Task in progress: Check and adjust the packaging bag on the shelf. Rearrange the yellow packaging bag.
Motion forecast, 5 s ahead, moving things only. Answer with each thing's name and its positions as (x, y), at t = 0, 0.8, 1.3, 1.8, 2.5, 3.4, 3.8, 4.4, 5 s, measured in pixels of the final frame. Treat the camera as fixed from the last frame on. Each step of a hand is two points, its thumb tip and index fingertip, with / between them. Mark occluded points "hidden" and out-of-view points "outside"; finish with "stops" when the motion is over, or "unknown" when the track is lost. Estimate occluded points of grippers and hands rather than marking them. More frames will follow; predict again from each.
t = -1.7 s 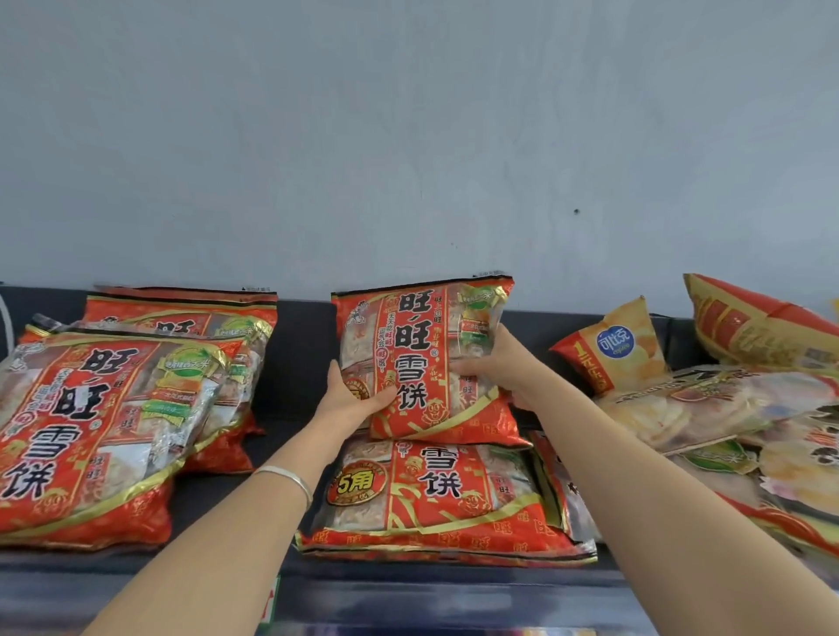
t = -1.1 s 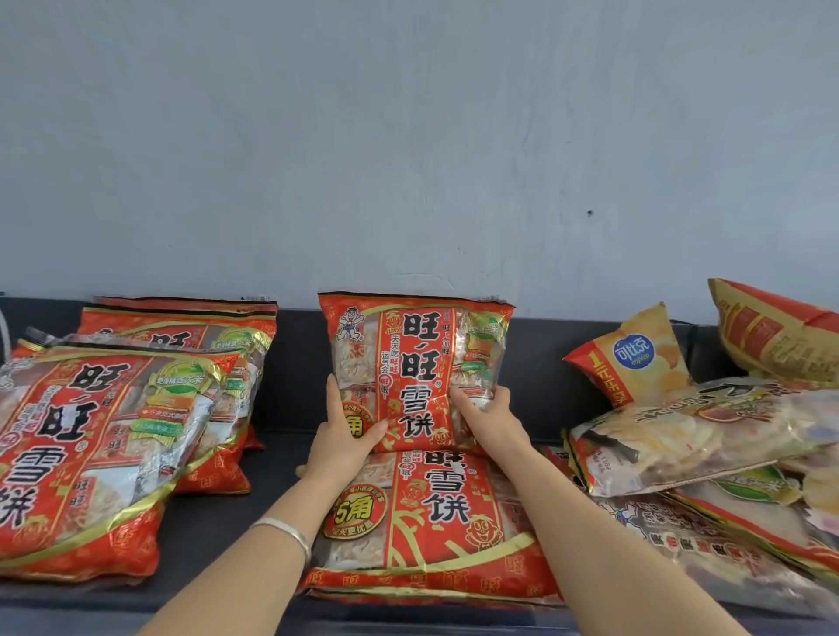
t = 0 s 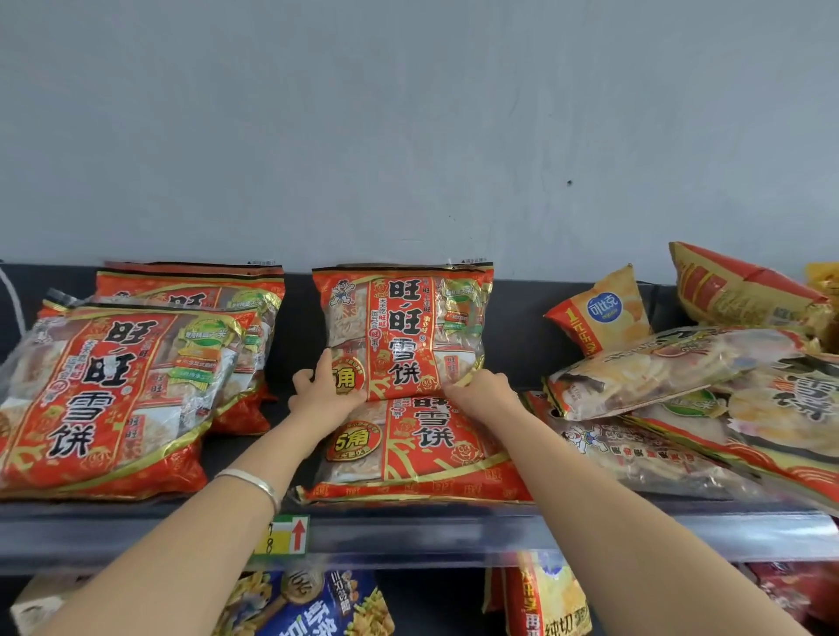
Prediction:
red rice cracker bag: (404, 332) (416, 283) stops
red rice cracker bag: (413, 449) (408, 427) (421, 312) stops
red rice cracker bag: hidden hidden (464, 404) (461, 463) (426, 488) (395, 381) (391, 382) (362, 377) (362, 377)
left hand: (366, 386)/(324, 347) (385, 438)/(351, 418) (323, 355)/(356, 391) (410, 427)/(401, 461) (391, 465)/(370, 458) (334, 354)/(306, 349) (327, 357)/(294, 337) (502, 366)/(507, 347) (689, 377)/(666, 351)
right hand: (436, 374)/(468, 381) (429, 516)/(403, 423) (519, 352)/(493, 354) (433, 474)/(468, 476) (457, 431)/(513, 375) (442, 358)/(472, 351) (453, 361)/(470, 359) (518, 372)/(516, 357) (715, 348)/(710, 352)

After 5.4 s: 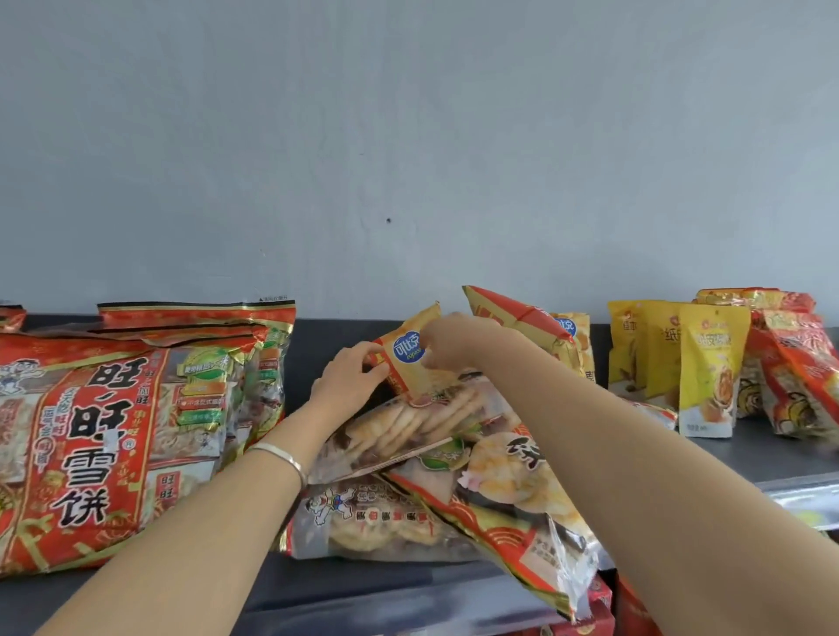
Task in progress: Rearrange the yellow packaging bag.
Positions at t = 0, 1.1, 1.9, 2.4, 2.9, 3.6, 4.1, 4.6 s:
yellow potato chip bag: (412, 357) (399, 327) (625, 310) (639, 321) (651, 340) (636, 379) (599, 387) (604, 390)
yellow potato chip bag: (524, 328) (524, 328) (524, 328) (524, 328) (524, 328) (524, 328) (506, 371) (518, 373)
large clear rice cracker bag: (537, 479) (537, 479) (537, 479) (537, 479) (537, 479) (483, 484) (398, 534) (444, 564)
left hand: (386, 362)/(385, 349) (377, 306)/(328, 290) (693, 326)/(601, 260) (669, 313)/(596, 279) (637, 355)/(617, 341) (629, 431)/(609, 416) (585, 430)/(557, 435) (580, 408)/(567, 422)
right hand: (429, 354)/(428, 346) (428, 273)/(415, 269) (701, 231)/(703, 211) (656, 318)/(681, 282) (654, 334)/(727, 287) (640, 382)/(689, 345) (612, 378)/(659, 355) (608, 381)/(657, 359)

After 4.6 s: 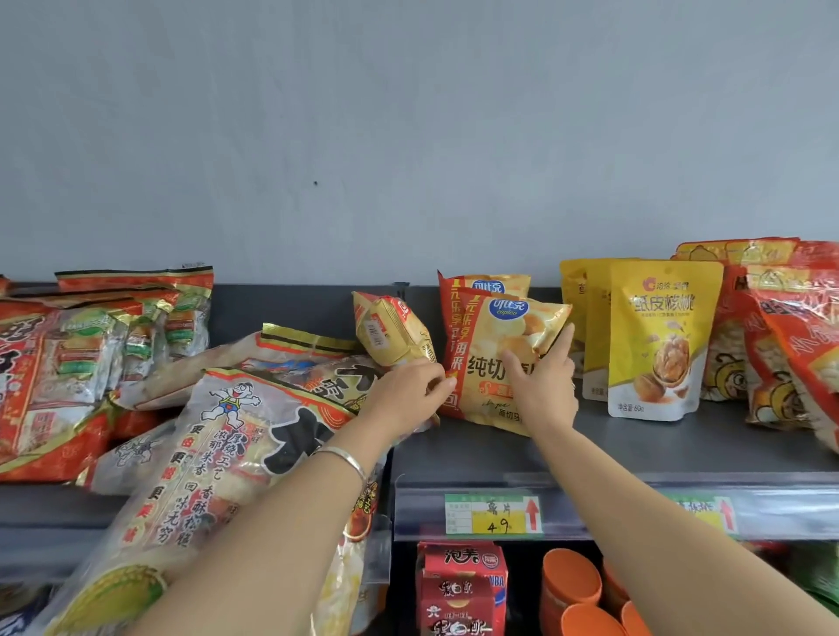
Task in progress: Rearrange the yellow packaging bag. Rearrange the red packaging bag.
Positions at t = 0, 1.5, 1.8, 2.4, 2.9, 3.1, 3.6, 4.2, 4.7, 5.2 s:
yellow potato chip bag: (393, 337) (398, 346) (396, 347) (397, 344) (416, 339) stops
large clear rice cracker bag: (229, 511) (317, 523) (304, 532) (289, 528) (217, 469) (162, 411) (91, 242) (216, 209) (255, 274) (276, 295)
left hand: (454, 377)/(441, 391) (387, 358)/(390, 357) (341, 389)/(326, 364) (298, 424)/(211, 410) (197, 368)/(144, 345) (109, 334)/(60, 327) (45, 279)/outside (218, 280)/(178, 258) (262, 295)/(228, 286) (288, 324)/(263, 315)
right hand: (505, 348)/(573, 325) (385, 407)/(389, 400) (392, 399)/(394, 397) (403, 403)/(403, 398) (350, 337)/(367, 327) (240, 347)/(272, 352) (151, 227)/(208, 238) (265, 216)/(281, 211) (295, 274)/(321, 281) (328, 305)/(349, 317)

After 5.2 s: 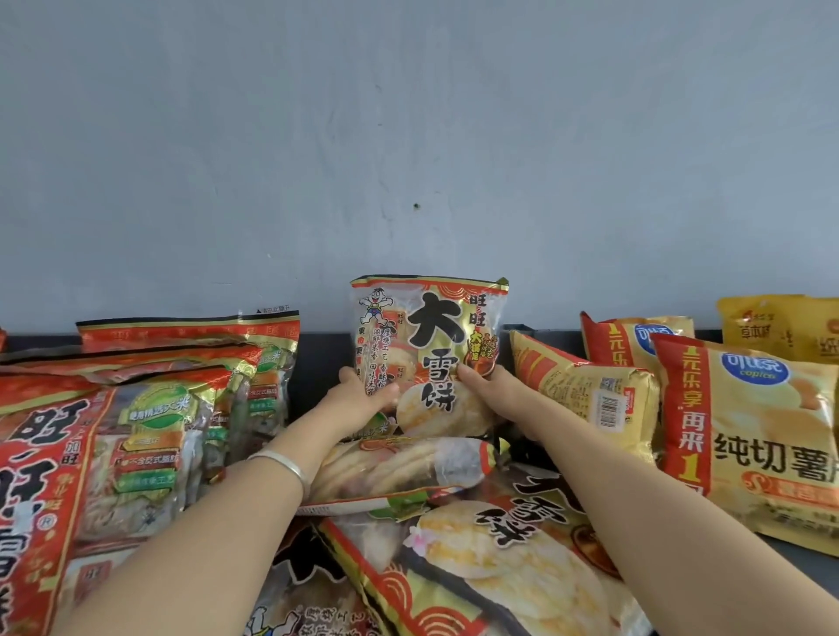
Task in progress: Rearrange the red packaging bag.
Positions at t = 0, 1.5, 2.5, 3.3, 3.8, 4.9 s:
large clear rice cracker bag: (427, 357) (398, 373) (398, 373) (398, 373) hidden hidden
large clear rice cracker bag: (393, 472) (397, 468) (439, 452) (475, 444) (400, 362) (412, 397)
left hand: (396, 384)/(350, 370) (428, 499)/(437, 428) (460, 333)/(465, 383) (406, 379)/(380, 381) (337, 345)/(277, 329) (358, 407)/(330, 389)
right hand: (451, 359)/(460, 370) (465, 408)/(473, 415) (427, 442)/(430, 438) (564, 360)/(537, 389) (459, 394)/(480, 374) (455, 395)/(474, 424)

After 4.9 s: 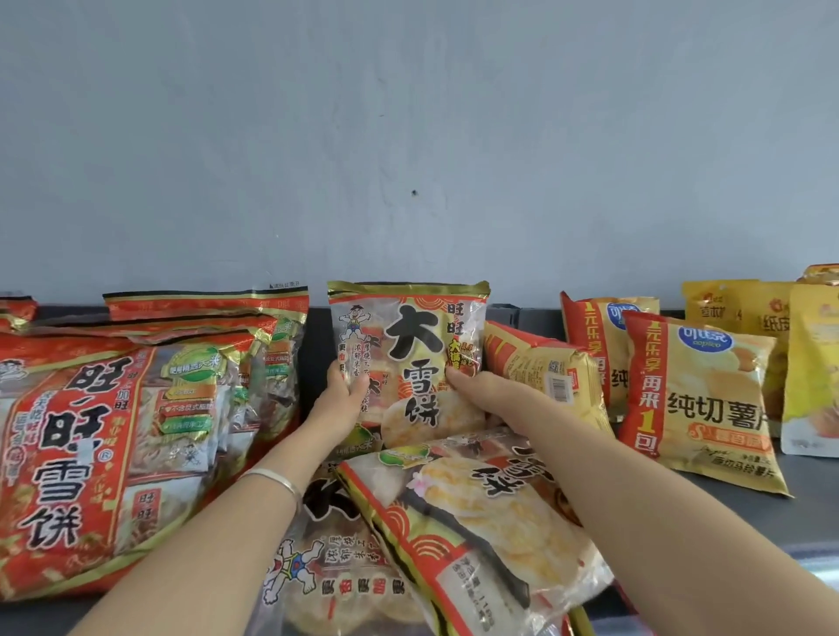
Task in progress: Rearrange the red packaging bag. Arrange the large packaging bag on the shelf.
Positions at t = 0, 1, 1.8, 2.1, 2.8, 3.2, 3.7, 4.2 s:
large clear rice cracker bag: (409, 367) (392, 354) stops
large clear rice cracker bag: (478, 525) (488, 517) (496, 520) (493, 495) (465, 437) (530, 371) (547, 392) (455, 405)
large clear rice cracker bag: (338, 570) (338, 570) (338, 570) (338, 570) (338, 570) (408, 543) (382, 543) (402, 551)
left hand: (362, 372)/(336, 358) (477, 445)/(455, 412) (463, 469)/(456, 431) (442, 468)/(423, 437) (385, 448)/(366, 423) (432, 503)/(418, 454) (486, 496)/(470, 479) (382, 519)/(356, 473)
right hand: (448, 363)/(464, 390) (476, 438)/(503, 440) (582, 448)/(603, 462) (639, 402)/(643, 406) (463, 409)/(531, 387) (531, 347)/(603, 292) (547, 379)/(599, 327) (476, 460)/(502, 408)

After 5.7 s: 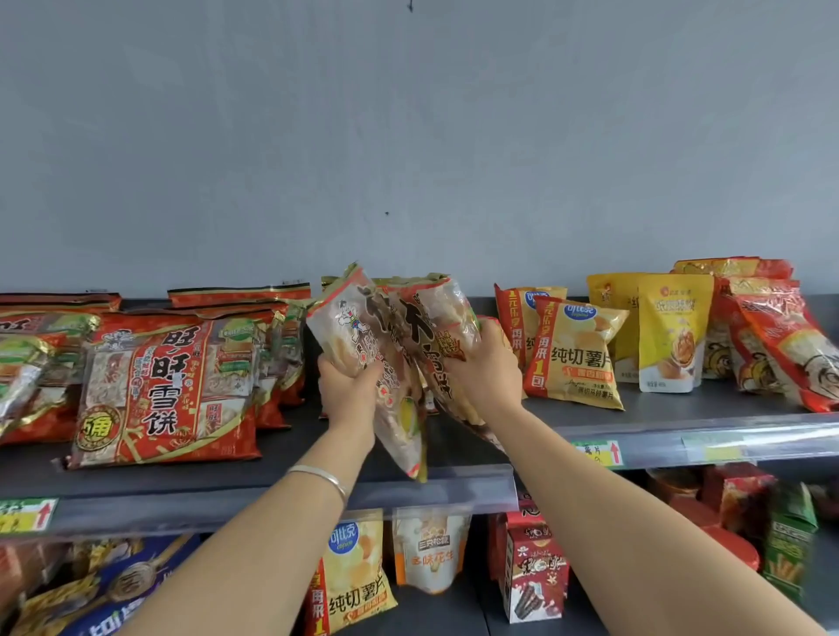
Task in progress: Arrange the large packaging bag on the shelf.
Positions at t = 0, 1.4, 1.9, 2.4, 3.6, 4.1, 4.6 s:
yellow potato chip bag: (577, 351) (577, 351) (577, 351) (577, 348) (546, 342) (542, 340) (551, 341)
large clear rice cracker bag: (448, 354) (377, 298) stops
large clear rice cracker bag: (374, 367) (384, 378) (385, 381) (373, 383) stops
left hand: (379, 362)/(346, 349) (361, 347)/(319, 321) (387, 370)/(384, 334) (533, 360)/(537, 334) (576, 360)/(532, 312) (567, 349)/(538, 308) (502, 330)/(466, 297)
right hand: (450, 355)/(467, 324) (432, 335)/(432, 338) (438, 341)/(451, 338) (558, 328)/(555, 321) (578, 313)/(571, 313) (575, 320)/(578, 321) (517, 343)/(521, 329)

